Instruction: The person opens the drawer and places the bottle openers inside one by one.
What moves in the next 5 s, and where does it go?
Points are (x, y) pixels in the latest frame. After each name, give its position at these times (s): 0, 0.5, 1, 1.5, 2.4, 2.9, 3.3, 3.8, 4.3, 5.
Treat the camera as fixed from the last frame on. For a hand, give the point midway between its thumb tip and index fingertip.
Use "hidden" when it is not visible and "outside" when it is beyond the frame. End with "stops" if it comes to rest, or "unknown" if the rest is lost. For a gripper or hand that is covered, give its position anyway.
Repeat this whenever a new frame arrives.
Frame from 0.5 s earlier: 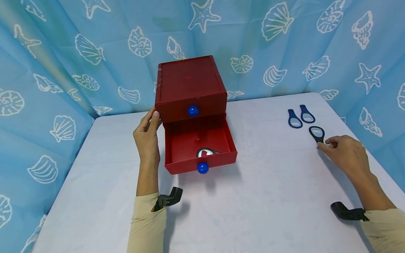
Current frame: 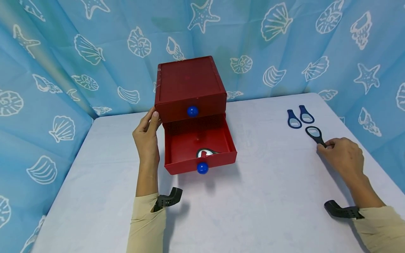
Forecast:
black bottle opener: (316, 136) (307, 133) (288, 136) (269, 136) (236, 134) (223, 136) (215, 145) (215, 145) (214, 140) (212, 134)
right hand: (321, 148) (316, 143) (298, 146) (280, 146) (251, 143) (237, 146) (233, 157) (209, 172) (206, 166) (205, 159)

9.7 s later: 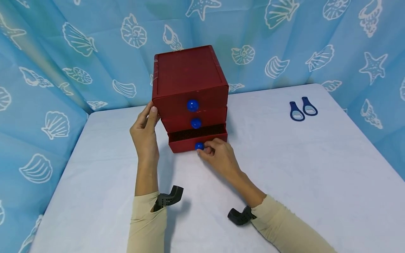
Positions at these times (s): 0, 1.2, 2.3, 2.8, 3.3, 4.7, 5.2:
red bottom drawer with blue knob: (197, 141) (201, 151) (203, 157) stops
blue bottle opener: (296, 112) (296, 112) (296, 112) (296, 112) (296, 112) (284, 124) (267, 134)
right hand: (205, 150) (209, 171) (238, 162) (287, 125) (300, 124) (287, 131) (272, 142)

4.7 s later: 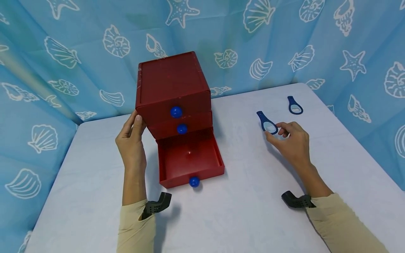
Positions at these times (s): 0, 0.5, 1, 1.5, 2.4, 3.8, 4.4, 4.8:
blue bottle opener: (268, 124) (251, 135) (237, 143) (217, 152) (208, 161) stops
right hand: (271, 131) (257, 142) (244, 150) (225, 158) (225, 157) (293, 114) (297, 113) (297, 113)

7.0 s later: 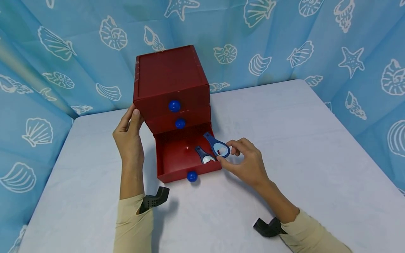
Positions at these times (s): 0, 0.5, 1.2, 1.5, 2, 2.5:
red bottom drawer with blue knob: (189, 155) (189, 155) (189, 155) (187, 155) (187, 150) (185, 145)
blue bottle opener: (217, 146) (204, 155) (204, 155) (204, 155) (203, 146) (200, 138)
right hand: (225, 152) (219, 155) (200, 180) (198, 178) (196, 169) (194, 160)

